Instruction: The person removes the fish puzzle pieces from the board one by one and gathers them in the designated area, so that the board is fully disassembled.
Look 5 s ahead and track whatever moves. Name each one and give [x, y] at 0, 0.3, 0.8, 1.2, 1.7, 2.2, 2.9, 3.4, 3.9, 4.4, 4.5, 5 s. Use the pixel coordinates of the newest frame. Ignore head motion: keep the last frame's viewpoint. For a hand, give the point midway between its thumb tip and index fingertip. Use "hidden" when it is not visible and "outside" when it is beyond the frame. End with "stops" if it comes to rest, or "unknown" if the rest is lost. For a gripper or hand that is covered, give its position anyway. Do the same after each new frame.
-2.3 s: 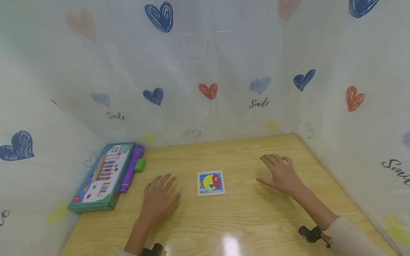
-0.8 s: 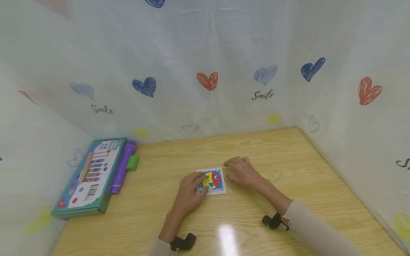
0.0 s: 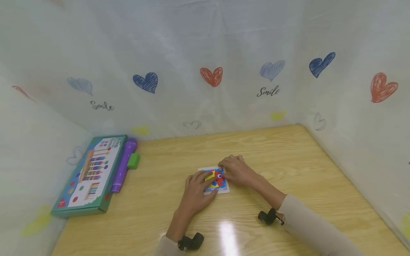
blue and red corner puzzle piece: [221, 172] [221, 172] [221, 172] [221, 171] [221, 171] [221, 171] [224, 170] [231, 168] [239, 168] [247, 167] [249, 167] [255, 166]
right hand: [218, 173] [217, 173] [217, 173] [217, 173] [218, 173] [218, 172] [223, 171] [230, 170] [240, 169] [247, 168] [249, 168] [255, 168]

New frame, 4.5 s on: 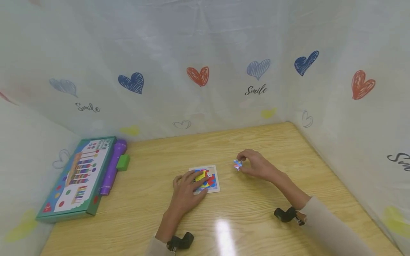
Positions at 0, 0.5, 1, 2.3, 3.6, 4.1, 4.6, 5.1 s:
blue and red corner puzzle piece: [238, 165] [244, 164] [249, 164] [259, 165] [256, 163] stops
right hand: [238, 166] [244, 166] [250, 166] [259, 165] [257, 163] [247, 163] [233, 165] [220, 168]

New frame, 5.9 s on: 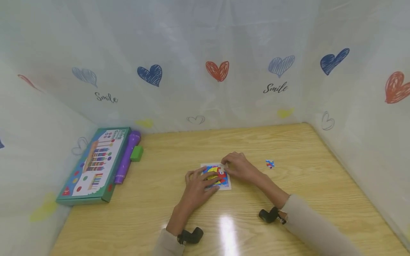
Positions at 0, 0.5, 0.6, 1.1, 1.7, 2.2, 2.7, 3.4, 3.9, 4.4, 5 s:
yellow, red and blue edge puzzle piece: [215, 169] [215, 169] [215, 169] [215, 169] [215, 169] [216, 168] [215, 169] [216, 168] [224, 165] [236, 163] [244, 163]
right hand: [222, 168] [219, 169] [219, 169] [217, 170] [217, 169] [217, 168] [217, 168] [217, 169] [227, 166] [239, 165] [248, 164]

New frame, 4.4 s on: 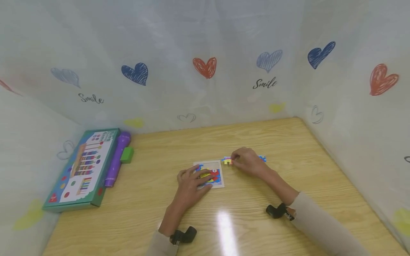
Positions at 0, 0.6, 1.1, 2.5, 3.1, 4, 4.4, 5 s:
yellow, red and blue edge puzzle piece: [227, 161] [235, 160] [242, 158] [249, 158] stops
right hand: [231, 162] [240, 160] [246, 159] [252, 160] [245, 159] [214, 166] [209, 167] [203, 169]

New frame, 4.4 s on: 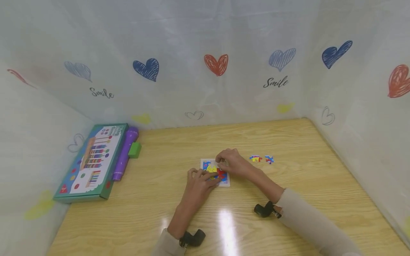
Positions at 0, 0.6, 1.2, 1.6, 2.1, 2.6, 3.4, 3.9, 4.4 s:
blue and yellow corner puzzle piece: [206, 165] [206, 165] [206, 165] [206, 166] [206, 166] [209, 164] [219, 162] [224, 161] [230, 160]
right hand: [216, 165] [210, 167] [207, 168] [207, 167] [207, 167] [211, 165] [221, 164] [227, 163] [232, 162]

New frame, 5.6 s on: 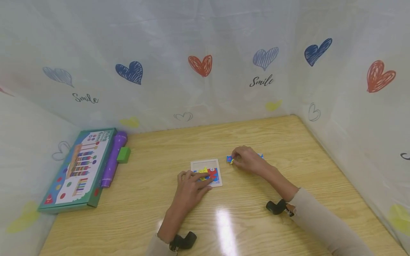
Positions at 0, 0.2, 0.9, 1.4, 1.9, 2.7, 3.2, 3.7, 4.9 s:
right hand: [232, 161] [234, 161] [235, 161] [236, 161] [226, 165] [214, 172] [213, 172] [212, 171] [211, 165]

